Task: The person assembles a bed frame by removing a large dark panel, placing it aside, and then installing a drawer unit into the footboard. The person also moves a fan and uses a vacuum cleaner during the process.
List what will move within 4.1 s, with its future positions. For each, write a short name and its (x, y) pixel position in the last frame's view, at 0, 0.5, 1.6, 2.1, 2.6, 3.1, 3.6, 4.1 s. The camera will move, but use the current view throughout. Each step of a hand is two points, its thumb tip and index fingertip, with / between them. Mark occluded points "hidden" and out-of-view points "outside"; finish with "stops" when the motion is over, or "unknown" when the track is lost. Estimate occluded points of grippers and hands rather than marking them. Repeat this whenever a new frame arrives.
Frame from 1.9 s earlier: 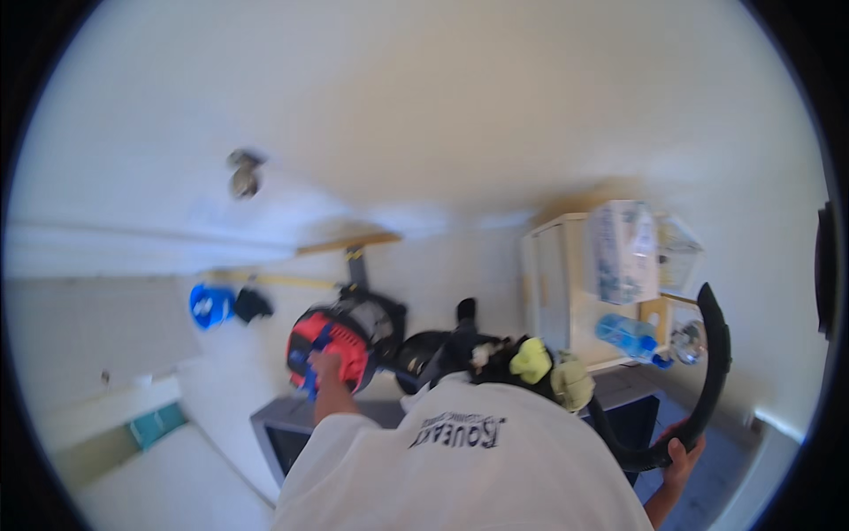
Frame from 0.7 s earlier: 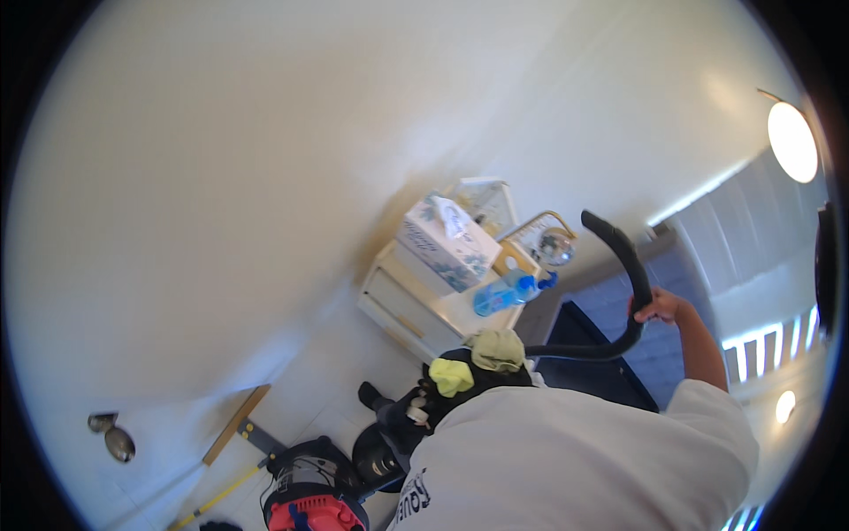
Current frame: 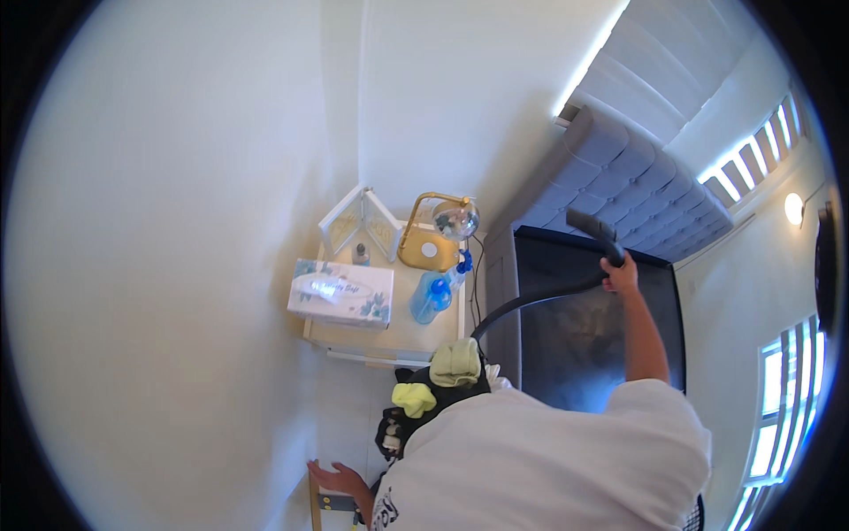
black vacuum hose with curved handle: (616, 258) (557, 289) (488, 353) (483, 338) (486, 346) (485, 345) (485, 333) (478, 330)
cream nightstand with toiletries and lamp on top: (390, 303) (390, 303) (394, 321) (399, 319) (401, 319) (397, 316) (391, 304) (386, 301)
left hand: (332, 467)/(309, 463) (278, 362)/(267, 350) unknown
right hand: (602, 258)/(611, 254) (551, 291)/(563, 288) (477, 341)/(480, 342) (468, 333)/(473, 333) (470, 336)/(478, 336) (469, 335)/(476, 336) (468, 328)/(475, 328) (464, 318)/(473, 321)

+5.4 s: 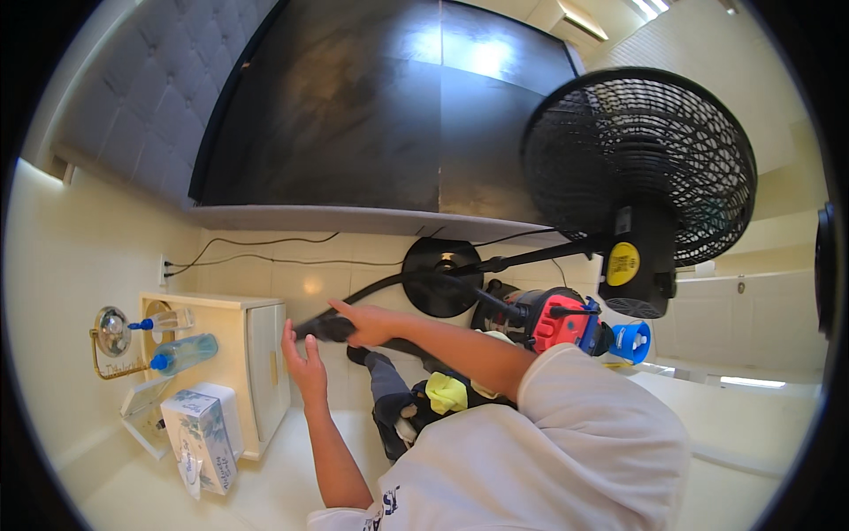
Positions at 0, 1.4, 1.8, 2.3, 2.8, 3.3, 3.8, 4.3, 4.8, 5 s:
black vacuum hose with curved handle: (348, 325) (549, 354) (572, 344) (602, 339) (618, 339) (631, 318) (653, 290) (642, 272) (598, 249) (586, 239)
black pedestal fan: (634, 192) (622, 180) (614, 178) (544, 220) (431, 424) (367, 529) outside outside outside outside
left hand: (310, 338)/(292, 323) (521, 244)/(516, 243) (514, 243)/(513, 248) (468, 276)/(460, 262) (403, 385)/(383, 373) (362, 448)/(342, 442) (339, 481)/(323, 477) (373, 513)/(364, 512) (411, 456)/(405, 456) (398, 377)/(388, 380)
right hand: (353, 343)/(333, 300) (563, 363)/(559, 353) (589, 351)/(585, 342) (620, 345)/(616, 335) (634, 347)/(630, 334) (644, 329)/(642, 316) (674, 291)/(673, 285) (645, 260)/(652, 242) (594, 236)/(601, 235) (582, 228)/(585, 230)

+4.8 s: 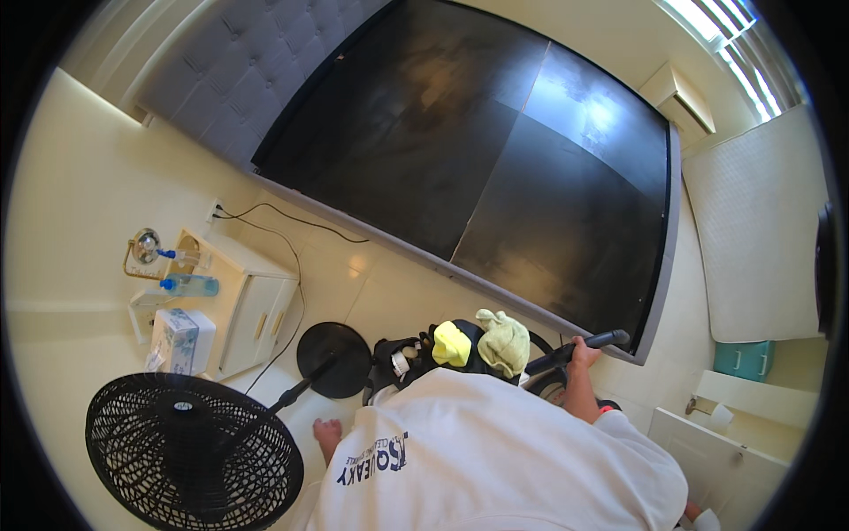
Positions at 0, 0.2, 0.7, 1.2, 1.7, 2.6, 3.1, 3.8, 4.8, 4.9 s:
black vacuum hose with curved handle: (578, 348) (568, 336) (555, 359) (485, 286) (528, 260) (564, 355) stops
large dark bed panel: (387, 146) (387, 146) (387, 146) (387, 146) (387, 146) (397, 152) (370, 133) (359, 92) (492, 61) (512, 67)
left hand: (322, 417)/(322, 416) (342, 358)/(337, 357) (403, 233)/(402, 233) (402, 242)/(403, 257) (398, 252)/(404, 258) (303, 210)/(296, 219) (288, 202)/(282, 215) (262, 101)/(265, 98) outside outside
right hand: (576, 334)/(587, 337) (566, 322)/(571, 325) (545, 327)/(551, 331) (480, 253)/(488, 254) (528, 236)/(547, 241) (456, 259)/(467, 268) (496, 241)/(493, 257) (544, 173)/(547, 189) (687, 278)/(681, 290) (694, 293)/(688, 304)

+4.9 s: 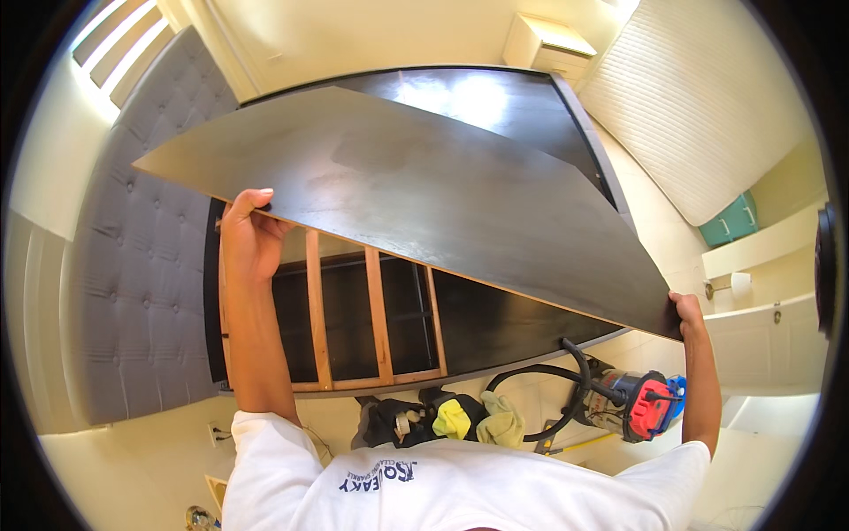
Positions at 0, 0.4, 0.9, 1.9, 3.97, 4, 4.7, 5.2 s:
large dark bed panel: (418, 199) (457, 224) (520, 253) (503, 238) (334, 145) stops
large dark bed panel: (511, 325) (511, 325) (511, 325) (511, 325) (515, 252) (515, 254) (544, 262) (606, 244)
left hand: (265, 188)/(262, 185) (274, 228)/(276, 207) (382, 291)/(379, 267) (430, 313)/(421, 294) (458, 365)/(440, 359) (458, 365)/(440, 359) (453, 340)/(455, 341) (473, 322)/(463, 328)
right hand: (669, 291)/(666, 299) (667, 328)/(664, 335) (675, 333)/(674, 342) (651, 270)/(650, 278) (534, 362)/(532, 369) (536, 366)/(533, 375) (597, 338)/(586, 335) (650, 303)/(651, 287)

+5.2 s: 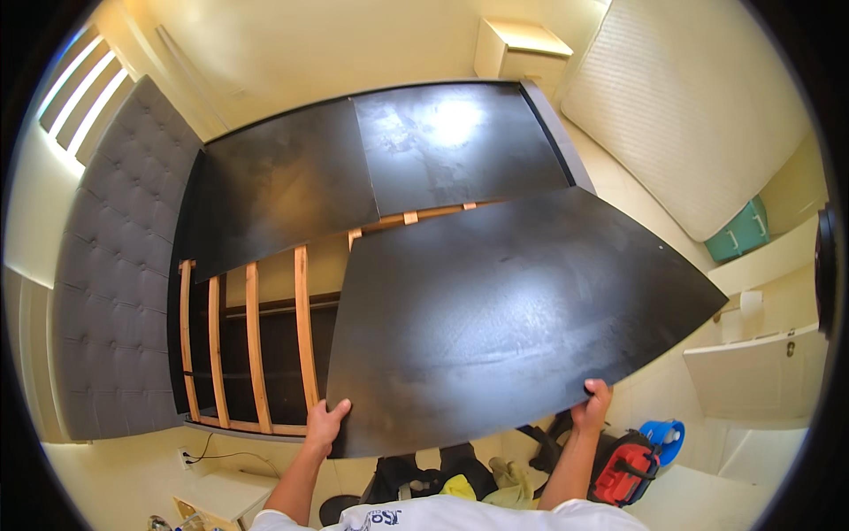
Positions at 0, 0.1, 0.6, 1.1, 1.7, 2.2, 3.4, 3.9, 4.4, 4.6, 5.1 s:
large dark bed panel: (511, 319) (519, 318) (491, 217) (453, 212) (531, 223) stops
left hand: (348, 402)/(344, 404) (353, 417)/(349, 417) (378, 274)/(376, 277) (347, 260)/(336, 263) (363, 456)/(355, 457) (384, 452)/(376, 444) (397, 442)/(396, 432) (462, 465)/(460, 453) (487, 432)/(480, 413) stops
right hand: (590, 385)/(597, 361) (603, 393)/(611, 365) (583, 243)/(583, 231) (502, 252)/(500, 260) (505, 305)/(498, 302) (519, 448)/(517, 449) (656, 485)/(651, 472) (623, 496)/(634, 500) (643, 484)/(648, 485) (643, 486)/(646, 488) (571, 469)/(579, 460)

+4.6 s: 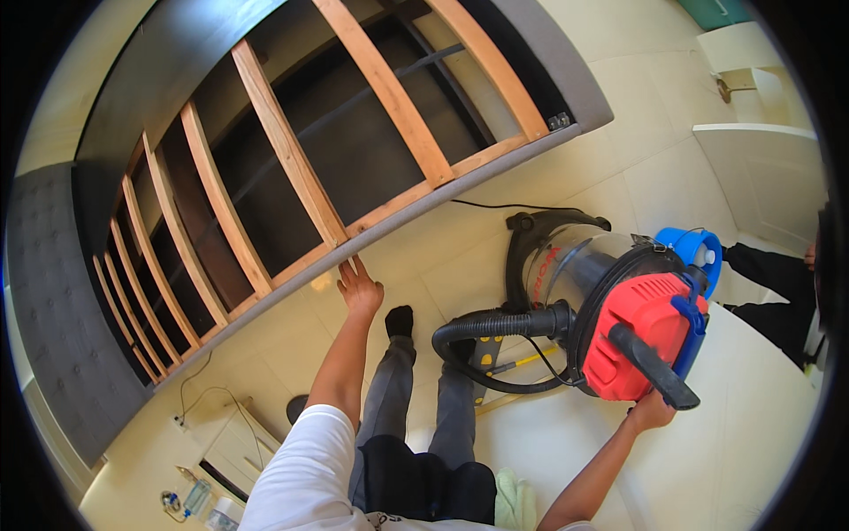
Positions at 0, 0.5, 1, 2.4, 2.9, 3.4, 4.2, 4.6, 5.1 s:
red and steel canister vacuum cleaner: (613, 305) (603, 303) (603, 303) (603, 303) (603, 303) (603, 303) (625, 309) (634, 308) (625, 311)
dark bed drawer with grey front: (358, 139) (358, 139) (340, 184) (361, 172) (360, 184) (381, 266) (387, 238) stops
left hand: (374, 283)/(351, 254) (367, 284)/(353, 255) (255, 316)/(258, 308) (246, 323)/(247, 317) (249, 324)/(251, 319) (293, 364)/(298, 362) (324, 374)/(305, 359) (335, 392)/(312, 374) (319, 381)/(294, 353)
right hand: (665, 376)/(671, 379) (494, 348)/(505, 330) (543, 153)/(538, 150) (582, 122)/(587, 120) (540, 154)/(533, 152) (523, 236)/(533, 227) (653, 386)/(640, 367) (669, 378)/(664, 364) (617, 393)/(609, 398)

